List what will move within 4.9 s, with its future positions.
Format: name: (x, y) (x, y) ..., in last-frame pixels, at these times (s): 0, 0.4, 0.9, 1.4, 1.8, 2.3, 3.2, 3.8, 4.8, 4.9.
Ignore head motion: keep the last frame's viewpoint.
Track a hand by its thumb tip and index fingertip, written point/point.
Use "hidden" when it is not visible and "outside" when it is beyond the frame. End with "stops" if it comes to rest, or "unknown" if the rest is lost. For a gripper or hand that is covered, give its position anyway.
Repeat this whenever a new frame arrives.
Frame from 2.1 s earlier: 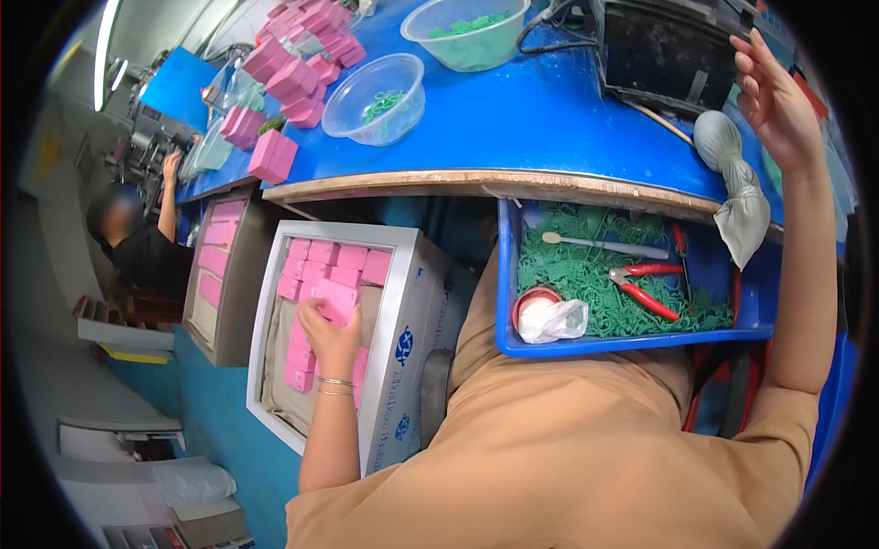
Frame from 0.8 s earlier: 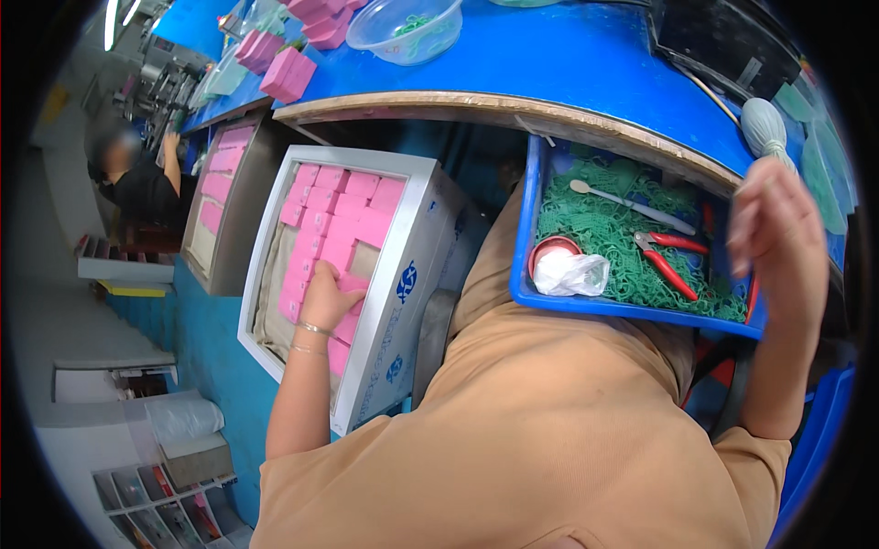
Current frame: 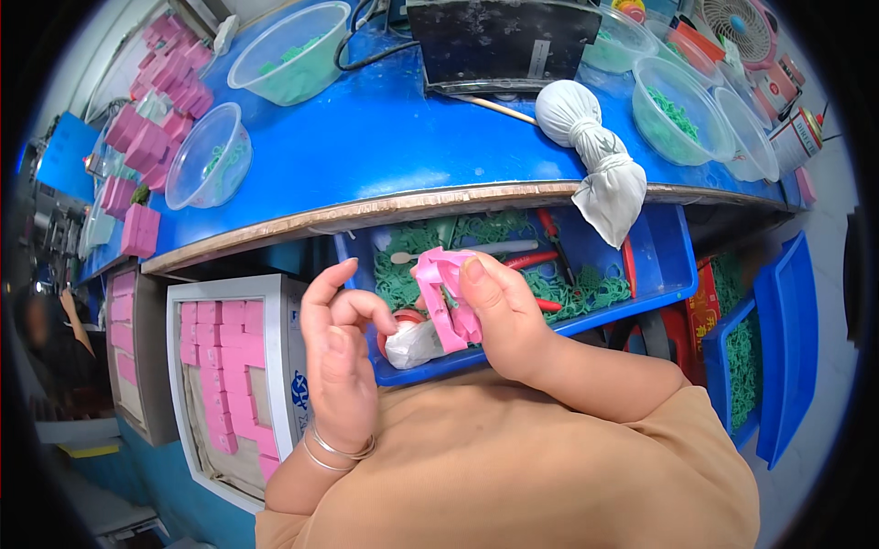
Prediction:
pink rubber mold: (446, 295) (421, 296) (434, 288) (412, 296) (414, 295) (413, 298) (395, 295) (465, 157) stops
green wax lattice piece: hidden hidden (410, 298) (390, 298) (384, 295) (385, 299) (402, 321) (324, 307) (388, 304) (390, 309)
left hand: (333, 329)/(348, 261) (422, 327)/(386, 259) (387, 318)/(342, 277) (374, 311)/(365, 309) (361, 303)/(348, 299) (366, 313)/(354, 308) (380, 337)/(377, 332) (352, 326)/(358, 306) (395, 337)/(390, 332) (399, 341)/(394, 336)
right hand: (458, 265)/(427, 294) (437, 312)/(420, 311) (493, 253)/(476, 309) (426, 360)/(433, 342) (441, 351)/(429, 342) (433, 346)/(420, 335) (405, 352)/(451, 338) (421, 307)/(433, 300) (438, 285)/(421, 297) (427, 323)/(413, 316)

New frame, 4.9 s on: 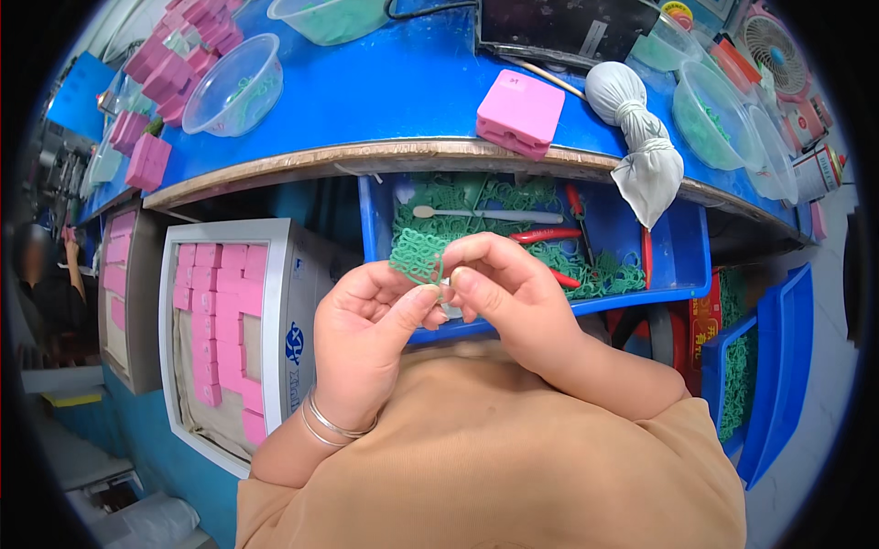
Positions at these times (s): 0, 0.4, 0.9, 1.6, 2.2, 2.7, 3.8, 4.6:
pink rubber mold: (521, 113) (521, 113) (521, 113) (521, 113) (511, 107) (518, 165) (522, 263) (370, 225)
green wax lattice piece: (419, 255) (433, 270) (419, 279) (417, 286) (361, 91) hidden hidden hidden
left hand: (424, 291)/(418, 286) (432, 304)/(425, 294) (406, 294)/(405, 280) (384, 288)/(394, 286) (331, 79)/(339, 103) (480, 219)/(478, 123) (501, 343)/(474, 205) (334, 204)/(385, 204)
right hand: (458, 275)/(441, 267) (453, 290)/(456, 293) (442, 309)/(447, 304) (455, 312)/(456, 316) (502, 172)/(495, 99) (511, 215)/(517, 146) (527, 185)/(485, 218) outside

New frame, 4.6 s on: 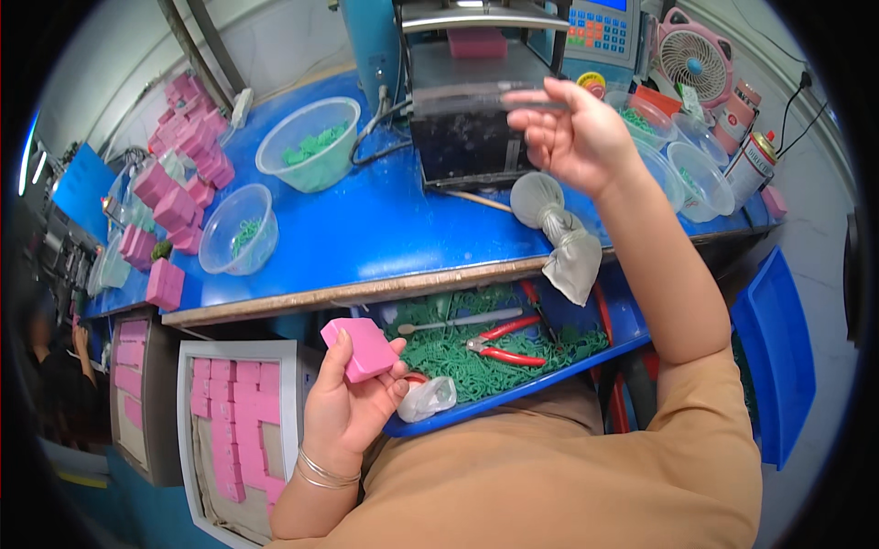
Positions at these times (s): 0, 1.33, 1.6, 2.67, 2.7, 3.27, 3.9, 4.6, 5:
pink rubber mold: (360, 347) (441, 349) (435, 372) (487, 65) (482, 59) hidden hidden hidden hidden
pink rubber mold: (477, 43) (353, 230) (353, 230) (362, 236) (362, 235) (366, 260) (258, 447) (270, 437) (270, 437)
pink rubber mold: (276, 490) (276, 490) (276, 490) hidden hidden hidden hidden (277, 491) (343, 405)
clear acrylic plate: (478, 80) (443, 345) (445, 371) (499, 120) (497, 109) (474, 87) hidden hidden hidden
left hand: (331, 334)/(369, 328) (448, 390)/(428, 352) (444, 407)/(434, 389) (376, 253)/(334, 219) (377, 253)/(334, 219) (387, 286)/(342, 237) (278, 454)/(254, 446) (287, 492)/(261, 487) (359, 400)/(344, 374)
right hand: (550, 82)/(506, 95) (485, 408)/(447, 380) (486, 420)/(450, 388) (582, 119)/(516, 110) (573, 107)/(513, 100) (547, 86)/(524, 114) (463, 332)/(467, 344) (445, 377)/(452, 386) (408, 432)/(402, 386)

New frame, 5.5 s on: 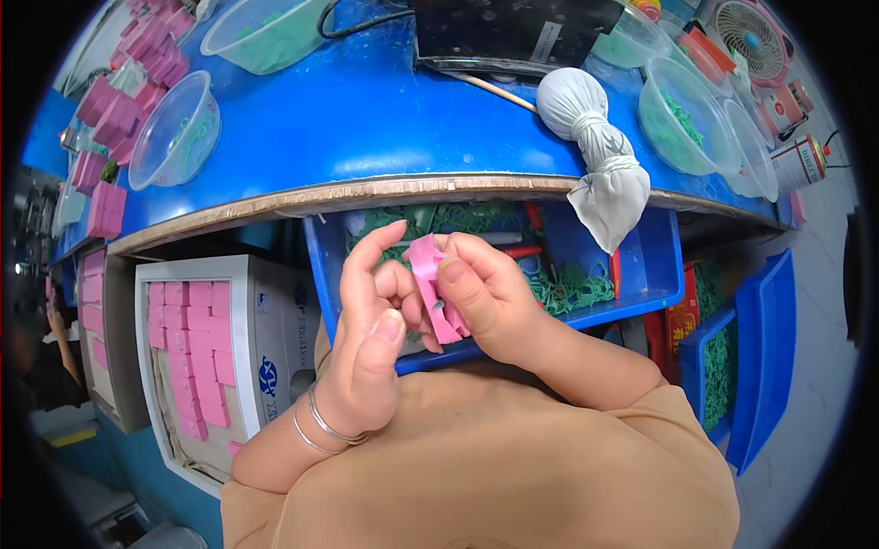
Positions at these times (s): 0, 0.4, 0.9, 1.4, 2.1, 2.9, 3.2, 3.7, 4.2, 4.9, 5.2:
pink rubber mold: (437, 288) (430, 285) (430, 328) (336, 351) (360, 351) (333, 137) (333, 137) (333, 137) (340, 141) (320, 260) (320, 236)
green wax lattice piece: hidden hidden (413, 328) (326, 327) (370, 377) (404, 255) (391, 267) (405, 321) hidden hidden hidden
white cloth powder pouch: (595, 144) (595, 144) (595, 144) (595, 144) (595, 144) (595, 144) (595, 144) (595, 144) (595, 144) (589, 122) (413, 316)
left hand: (388, 307)/(394, 226) (426, 312)/(399, 245) (438, 395)/(381, 286) (240, 273)/(353, 276) (258, 281)/(326, 276) (453, 291)/(437, 239) (425, 278)/(419, 260) (403, 288)/(400, 268) (358, 192)/(312, 108) (197, 239)/(339, 213) (201, 236)/(300, 163)
right hand: (438, 264)/(434, 294) (457, 277)/(429, 262) (499, 234)/(444, 259) (408, 373)/(454, 348) (415, 364)/(400, 361) (464, 265)/(461, 249) (451, 280)/(460, 267) (438, 250)/(441, 287) (426, 265)/(405, 262) (584, 157)/(592, 101) (451, 348)/(417, 319)

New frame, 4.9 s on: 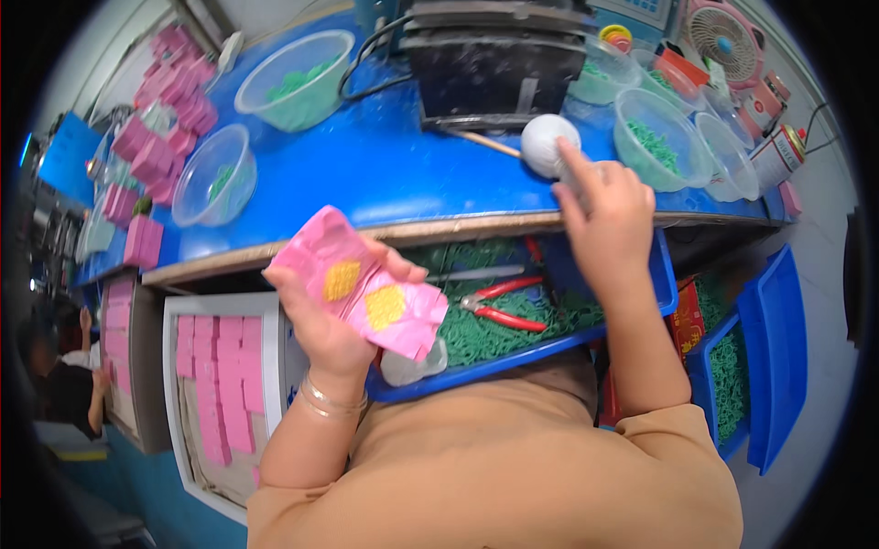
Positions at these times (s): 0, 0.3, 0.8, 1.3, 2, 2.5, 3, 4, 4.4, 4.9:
pink rubber mold: hidden hidden hidden hidden hidden hidden hidden (496, 200) (359, 180) (356, 170)
pink rubber mold: (360, 285) (358, 268) (416, 301) (445, 362) (450, 325) (416, 313) (372, 228) (451, 221) (374, 165) (453, 326)
clear acrylic plate: (501, 22) (501, 22) (501, 22) (501, 22) (501, 22) (501, 22) (489, 32) (483, 269) (439, 319) (446, 322)
white cloth powder pouch: (566, 165) (432, 328) (544, 200) (560, 185) stops
left hand: (257, 267)/(371, 252) (258, 266)/(337, 213) (346, 252)/(430, 254) (406, 301)/(421, 323) (442, 355)/(436, 313) (435, 336)/(397, 257) (408, 267)/(348, 183) (453, 277)/(430, 161) (389, 222)/(343, 137) (457, 362)/(458, 348)
right hand: (567, 195)/(568, 147) (464, 359)/(434, 331) (538, 234)/(547, 187) (449, 414)/(479, 339) (462, 347)/(468, 315) (505, 159)/(498, 155) (548, 21)/(499, 38) (540, 317)/(478, 261) (511, 372)/(454, 322) (485, 384)/(450, 362)

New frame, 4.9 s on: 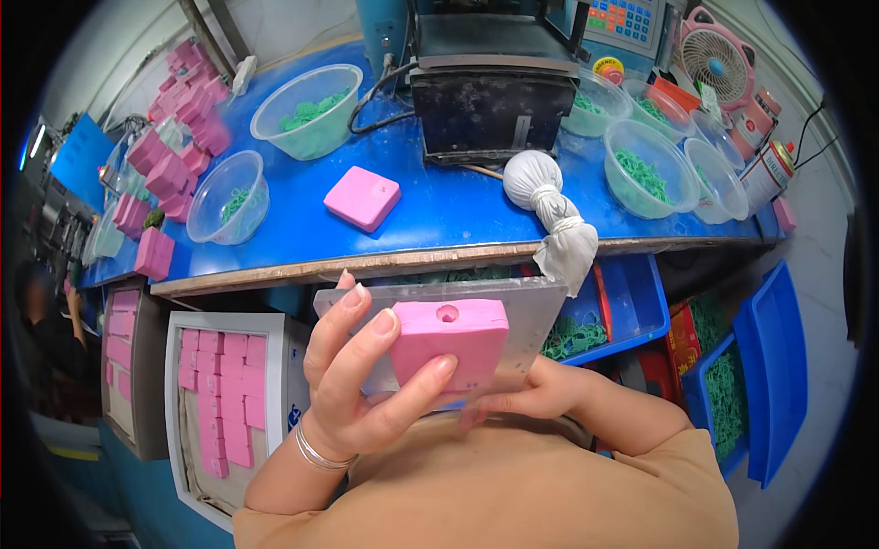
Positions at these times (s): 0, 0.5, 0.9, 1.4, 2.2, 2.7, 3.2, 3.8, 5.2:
pink rubber mold: (363, 198) (363, 198) (364, 205) (363, 203) (234, 452) (254, 440) stops
pink rubber mold: (448, 343) (463, 255) (518, 37) (491, 12) hidden hidden hidden hidden hidden
pink rubber mold: hidden hidden hidden hidden (268, 500) hidden hidden (257, 492) (450, 289)
clear acrylic plate: (442, 340) (475, 338) (532, 106) (499, 41) hidden hidden hidden hidden hidden
left hand: (451, 378)/(451, 363) (363, 267)/(323, 225) (381, 226)/(331, 178) (383, 225)/(325, 169) (253, 460)/(226, 447) (267, 461)/(263, 435) (275, 462)/(267, 444) (267, 494)/(246, 484) (463, 358)/(405, 256)
right hand: (480, 403)/(446, 381) (561, 386)/(492, 340) (622, 131)/(538, 105) (571, 57)/(542, 84) (596, 55)/(576, 60) (603, 46)/(587, 50) (606, 89)/(588, 96) (568, 206)/(553, 239) (501, 264)/(445, 270)

